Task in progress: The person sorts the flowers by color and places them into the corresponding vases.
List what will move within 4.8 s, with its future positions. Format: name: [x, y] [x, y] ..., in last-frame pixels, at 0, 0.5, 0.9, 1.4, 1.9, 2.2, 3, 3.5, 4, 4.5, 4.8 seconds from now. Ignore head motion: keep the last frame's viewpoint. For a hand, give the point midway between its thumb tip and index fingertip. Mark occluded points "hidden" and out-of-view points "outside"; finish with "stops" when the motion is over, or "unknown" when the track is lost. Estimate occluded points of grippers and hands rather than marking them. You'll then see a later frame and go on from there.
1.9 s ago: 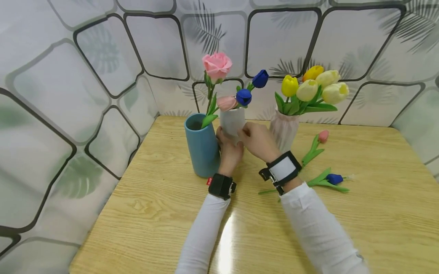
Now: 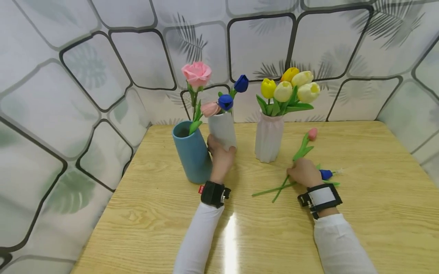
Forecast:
pink tulip: [299, 155] [299, 156] [301, 155] [308, 138] [320, 124] [322, 125] [328, 131] [286, 113] [220, 110] [189, 115] [187, 125]
left hand: [220, 140] [232, 145] [229, 154] [205, 157] [185, 161] [182, 151] [184, 147] unknown
right hand: [292, 173] [290, 175] [292, 168] [294, 153] [295, 144] [292, 145] [277, 143] [225, 122] [193, 125] [191, 132] [200, 138]

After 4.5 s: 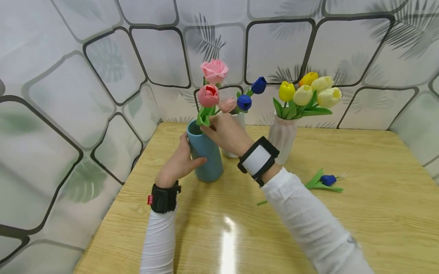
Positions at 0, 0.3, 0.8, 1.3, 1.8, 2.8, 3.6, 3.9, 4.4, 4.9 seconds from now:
pink tulip: [205, 113] [203, 123] stops
blue tulip with white tip: [311, 185] [311, 185] [311, 185] [311, 185] [311, 185] [316, 185] [308, 183] [303, 179] [298, 164] [320, 159]
left hand: [198, 143] [198, 143] [198, 143] [196, 142] [196, 147] [205, 175] [209, 175] [211, 176] [214, 176] [227, 170]
right hand: [207, 130] [216, 137] [224, 160] [238, 174] [256, 182] [289, 191] [296, 195] [296, 192] [284, 170] [280, 161]

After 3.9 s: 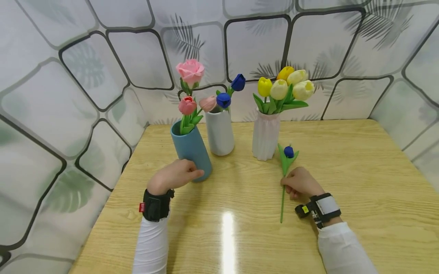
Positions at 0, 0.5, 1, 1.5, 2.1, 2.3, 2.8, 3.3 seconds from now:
blue tulip with white tip: [285, 173] [276, 158] [293, 152] [269, 116] [233, 84] [228, 82] [217, 83] hidden
left hand: [197, 176] [200, 176] [213, 169] [221, 144] stops
right hand: [283, 186] [270, 165] [263, 157] [244, 120] [223, 96] [220, 94] [217, 97] unknown

